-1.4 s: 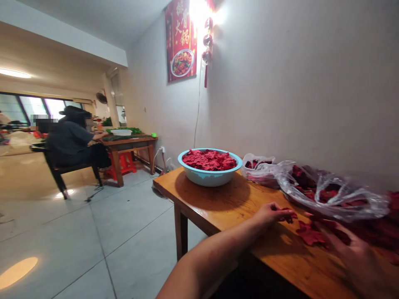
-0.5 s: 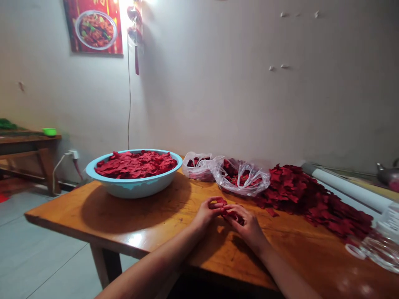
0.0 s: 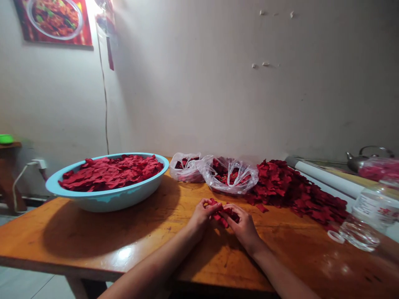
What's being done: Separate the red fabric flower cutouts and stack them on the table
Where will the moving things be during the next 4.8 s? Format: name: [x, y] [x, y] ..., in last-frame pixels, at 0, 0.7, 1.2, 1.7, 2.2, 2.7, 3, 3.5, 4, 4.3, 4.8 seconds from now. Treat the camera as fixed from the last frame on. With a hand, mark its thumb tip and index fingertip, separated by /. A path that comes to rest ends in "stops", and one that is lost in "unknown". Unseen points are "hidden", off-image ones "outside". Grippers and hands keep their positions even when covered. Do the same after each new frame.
thick stack of red fabric flower cutouts: [233, 217] [243, 217] [246, 215] [244, 208] [244, 214] [246, 219] [253, 219] [251, 217] [244, 223] [240, 222] [248, 222]
thin stack of red fabric flower cutouts: [216, 210] [226, 209] [228, 200] [220, 197] [228, 210] [225, 209] [219, 208] [222, 208] [220, 214] [221, 211] [229, 215]
left hand: [222, 204]/[213, 205] [228, 198]/[221, 198] unknown
right hand: [222, 212]/[219, 213] [233, 206]/[230, 205] [231, 209]/[231, 204] [236, 203]/[233, 199] [227, 211]/[231, 215] [230, 211]/[228, 216] [238, 212]/[243, 223] [237, 211]/[242, 219] [230, 216]/[227, 216] [223, 214]/[225, 222] [232, 217]/[233, 225]

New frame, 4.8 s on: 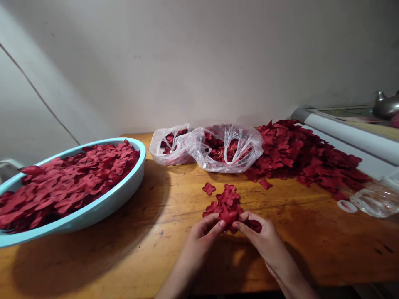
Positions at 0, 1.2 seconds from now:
thick stack of red fabric flower cutouts: [253, 225] [260, 231]
thin stack of red fabric flower cutouts: [228, 218] [234, 227]
left hand: [226, 221]/[229, 219] [234, 229]/[237, 228]
right hand: [233, 221]/[235, 227] [234, 229]/[238, 235]

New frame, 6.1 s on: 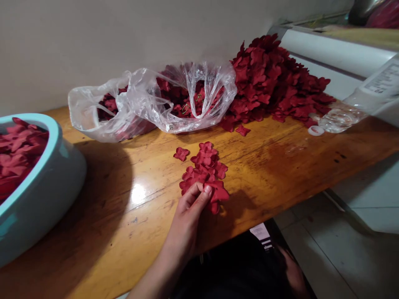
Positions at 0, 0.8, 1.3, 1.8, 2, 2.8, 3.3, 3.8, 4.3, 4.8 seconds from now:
thick stack of red fabric flower cutouts: hidden hidden [272, 205] [257, 177] [256, 197] [262, 181] [253, 206] [243, 200] [246, 193] [250, 180]
thin stack of red fabric flower cutouts: [216, 196] [215, 194] [214, 198] [227, 179] [224, 201] [234, 185] [220, 216] [214, 205] [216, 209] [222, 193]
left hand: [210, 189]/[213, 194] [209, 189]/[211, 195] [211, 193]/[206, 206] [203, 192]/[193, 178] [223, 208]/[226, 202] [201, 199]/[193, 175] [216, 216]/[209, 229] [212, 207]/[210, 207] [208, 202]/[199, 218] [216, 208]/[206, 179]

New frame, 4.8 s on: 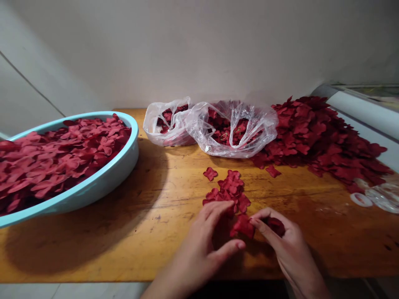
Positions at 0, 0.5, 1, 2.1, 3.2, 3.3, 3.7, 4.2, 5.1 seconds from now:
thick stack of red fabric flower cutouts: [276, 226] [295, 227] [261, 247] [232, 239] [233, 243] [232, 245] [206, 235] [212, 231] [225, 228]
thin stack of red fabric flower cutouts: [243, 227] [263, 222] [227, 245] hidden hidden hidden hidden hidden hidden
left hand: [237, 239]/[233, 207] [219, 214]/[220, 208] [227, 242]/[227, 256] [227, 233]/[233, 240] [228, 246]/[232, 239] [223, 240]/[228, 241] [214, 232]/[196, 241] [212, 224]/[216, 234] [220, 227]/[227, 227]
right hand: [250, 220]/[252, 226] [268, 215]/[270, 221] [233, 246]/[234, 248] [237, 238]/[239, 233] [236, 246]/[244, 257] [235, 243]/[247, 257] [231, 219]/[229, 204] [233, 214]/[236, 218] [230, 229]/[235, 225]

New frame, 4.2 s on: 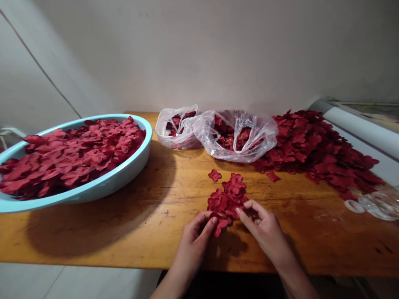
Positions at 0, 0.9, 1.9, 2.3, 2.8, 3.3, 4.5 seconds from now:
thick stack of red fabric flower cutouts: [218, 223] [230, 221] [204, 208] [223, 224] [228, 220] [220, 213] [217, 208]
left hand: [219, 217]/[221, 227] [226, 219]/[231, 220] [209, 209]/[211, 194] [221, 215]/[222, 233] [219, 211]/[234, 214] [214, 209]/[221, 204] [223, 208]/[212, 223]
right hand: [236, 211]/[239, 215] [234, 222]/[238, 220] [240, 217]/[237, 204] [228, 227]/[224, 215] [238, 215]/[238, 210] [252, 201]/[252, 197] [238, 213]/[233, 203]

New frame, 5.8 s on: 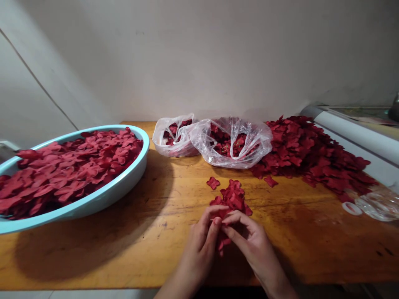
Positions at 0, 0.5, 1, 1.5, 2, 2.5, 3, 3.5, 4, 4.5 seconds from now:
thick stack of red fabric flower cutouts: [222, 230] [220, 227] [222, 223] [228, 223] [233, 242] [223, 230] [239, 240] [226, 229] [221, 225] [225, 243]
left hand: [221, 219]/[227, 213] [218, 219]/[222, 233] [220, 218]/[224, 227] [223, 213]/[219, 223] [229, 239]/[233, 236] [223, 222]/[222, 230] [235, 233]/[238, 237] [225, 227]/[213, 232] [218, 220]/[212, 221] [223, 236]/[219, 244]
right hand: [224, 226]/[223, 227] [237, 220]/[232, 211] [245, 208]/[245, 206] [235, 221]/[235, 223] [240, 239]/[240, 239] [246, 221]/[246, 220] [240, 235]/[248, 245] [245, 220]/[241, 205] [246, 219]/[246, 214] [259, 240]/[261, 227]

